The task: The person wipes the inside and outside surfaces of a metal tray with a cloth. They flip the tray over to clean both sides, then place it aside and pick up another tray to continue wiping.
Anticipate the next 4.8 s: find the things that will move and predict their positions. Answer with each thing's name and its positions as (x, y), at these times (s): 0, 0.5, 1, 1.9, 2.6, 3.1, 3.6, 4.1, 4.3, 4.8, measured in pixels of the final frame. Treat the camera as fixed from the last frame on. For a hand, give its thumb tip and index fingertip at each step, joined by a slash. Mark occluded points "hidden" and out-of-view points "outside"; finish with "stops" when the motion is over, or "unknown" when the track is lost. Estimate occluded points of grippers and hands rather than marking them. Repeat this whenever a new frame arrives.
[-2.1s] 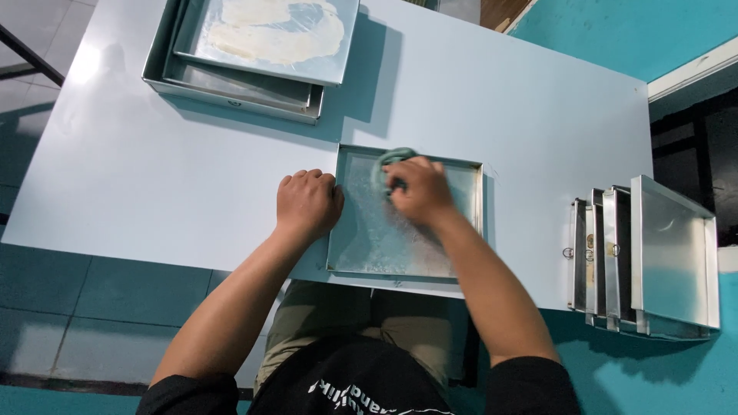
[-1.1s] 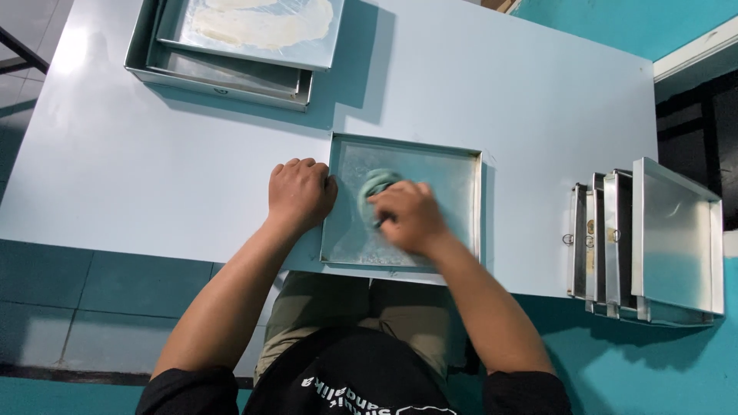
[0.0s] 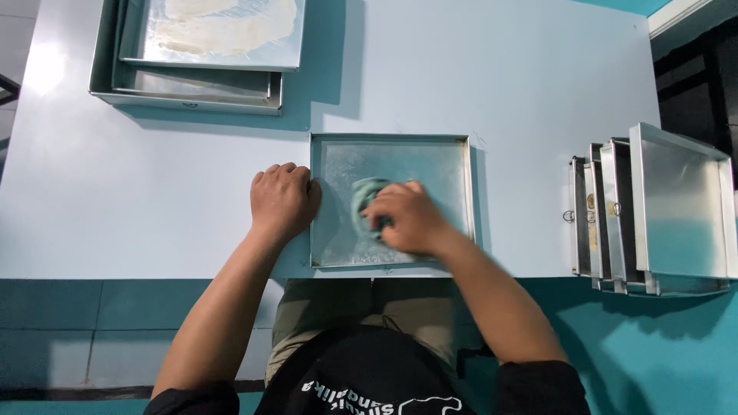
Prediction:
green cloth: (369, 205) (382, 203) (364, 216) (359, 225) (381, 220) (422, 225) (382, 222) (441, 222) (437, 219) (401, 222)
right hand: (390, 228)/(375, 226) (399, 229)/(385, 224) (381, 246)/(367, 241) (372, 253)/(357, 252) (347, 257)/(327, 260) (439, 254)/(429, 262) (345, 263)/(335, 269) (446, 255)/(446, 262) (433, 256)/(423, 264) (371, 265)/(358, 268)

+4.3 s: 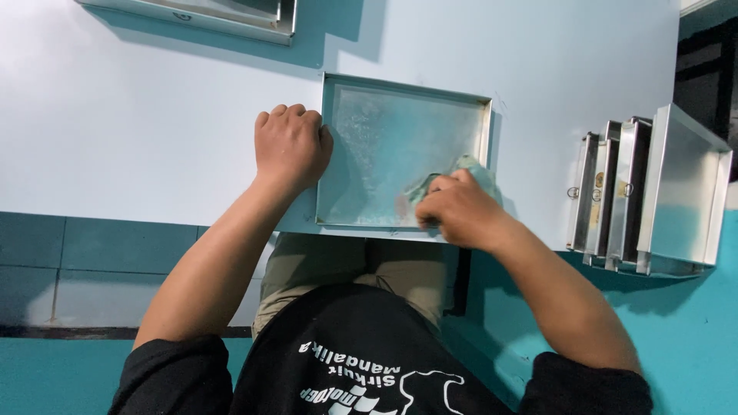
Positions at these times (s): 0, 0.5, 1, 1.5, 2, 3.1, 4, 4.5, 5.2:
green cloth: (447, 184) (412, 184) (456, 183) (421, 185) (451, 184) (413, 182) (389, 173) (360, 132) (377, 138)
left hand: (316, 130)/(312, 138) (317, 131)/(313, 140) (316, 133)/(312, 141) (317, 132)/(315, 141) (318, 132)/(314, 140) (329, 125)/(318, 137) (323, 131)/(316, 134) (325, 141)/(316, 141) (324, 147)/(316, 142)
right hand: (438, 222)/(429, 229) (375, 226)/(363, 228) (418, 222)/(404, 221) (370, 216)/(367, 224) (404, 219)/(395, 221) (359, 213)/(341, 215) (347, 196)/(343, 166) (349, 121)/(355, 97) (367, 119)/(382, 107)

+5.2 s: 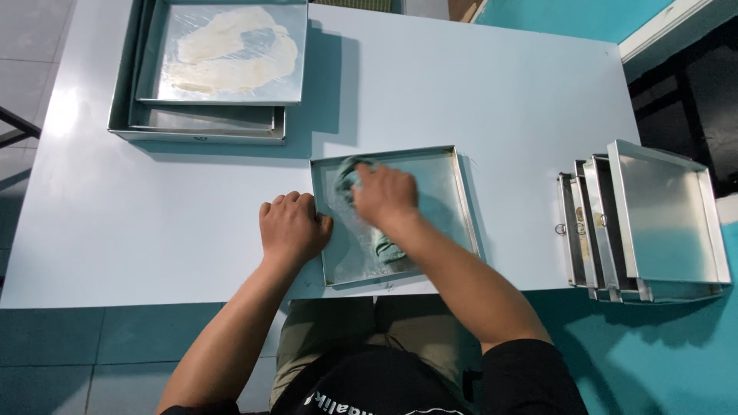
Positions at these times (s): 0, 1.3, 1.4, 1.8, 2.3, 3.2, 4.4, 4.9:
green cloth: (364, 205) (434, 214) (435, 215) (452, 254) (428, 231) (411, 253) (416, 251) (390, 231)
right hand: (353, 191)/(366, 179) (432, 169)/(445, 178) (432, 172)/(447, 180) (441, 229)/(468, 243) (416, 206)/(435, 205) (400, 265)/(393, 252) (399, 264)/(387, 261) (393, 237)/(387, 213)

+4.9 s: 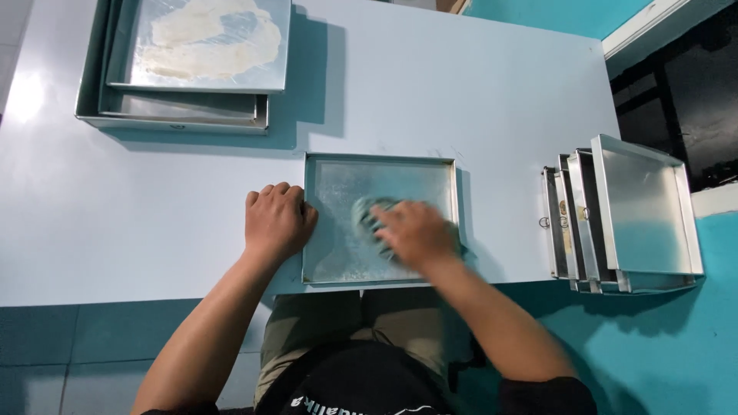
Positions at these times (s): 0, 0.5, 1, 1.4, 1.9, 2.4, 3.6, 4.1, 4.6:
green cloth: (376, 225) (354, 204) (326, 186) (325, 192) (348, 225) (381, 236) (349, 198) (423, 224) (443, 249)
right hand: (379, 231)/(374, 206) (343, 201)/(347, 182) (317, 176)/(321, 158) (322, 172)/(316, 161) (335, 220)/(321, 209) (337, 262)/(317, 272) (323, 187)/(314, 167) (427, 173)/(430, 179) (441, 216)/(453, 219)

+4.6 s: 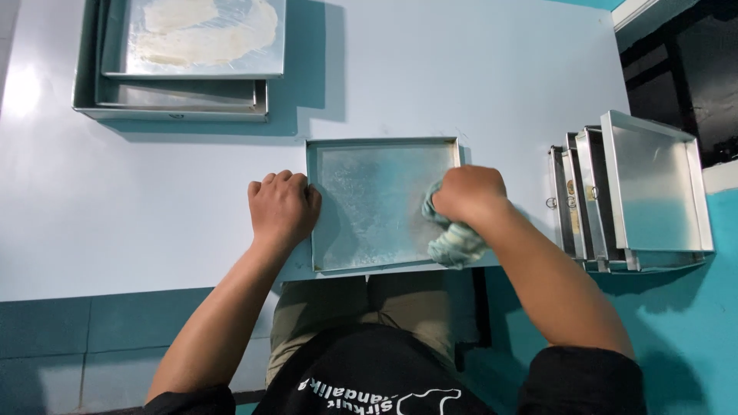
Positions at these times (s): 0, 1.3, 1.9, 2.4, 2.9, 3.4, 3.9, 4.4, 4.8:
green cloth: (450, 231) (426, 235) (341, 229) (382, 180) (395, 234) (397, 179) (380, 237) (408, 188) (334, 183)
right hand: (447, 198)/(459, 200) (413, 194)/(422, 187) (339, 236)/(330, 218) (377, 178)/(377, 160) (383, 254)/(364, 250) (397, 177)/(390, 158) (380, 254)/(360, 250) (402, 163)/(402, 145) (326, 181)/(326, 155)

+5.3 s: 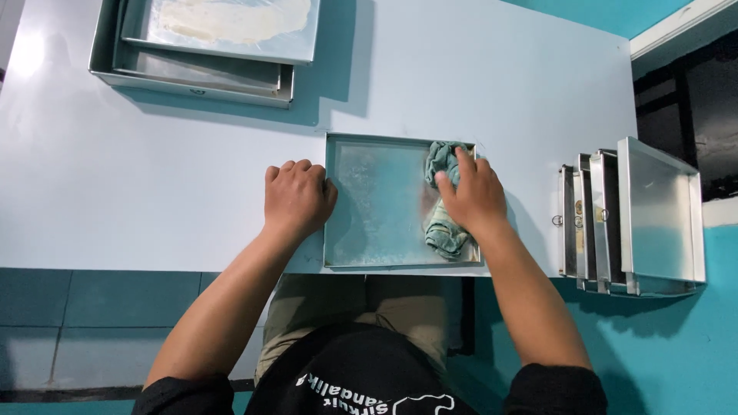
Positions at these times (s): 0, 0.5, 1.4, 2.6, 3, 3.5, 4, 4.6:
shallow metal tray: (402, 202) (403, 200) (402, 202) (401, 209) (412, 201) (438, 193) (390, 203) (398, 206)
green cloth: (444, 202) (363, 178) (354, 185) (470, 231) (482, 236) (521, 260) (539, 294) (470, 218)
left hand: (322, 185)/(318, 189) (323, 183)/(319, 187) (322, 184)/(318, 187) (327, 185)/(322, 191) (324, 176)/(321, 183) (337, 186)/(346, 178) (309, 214)/(321, 206) (357, 257)/(355, 214)
right hand: (441, 176)/(459, 151) (356, 240)/(348, 196) (353, 231)/(344, 214) (488, 222)/(499, 187) (502, 225)/(495, 184) (534, 243)/(525, 182) (559, 297)/(525, 253) (477, 215)/(491, 176)

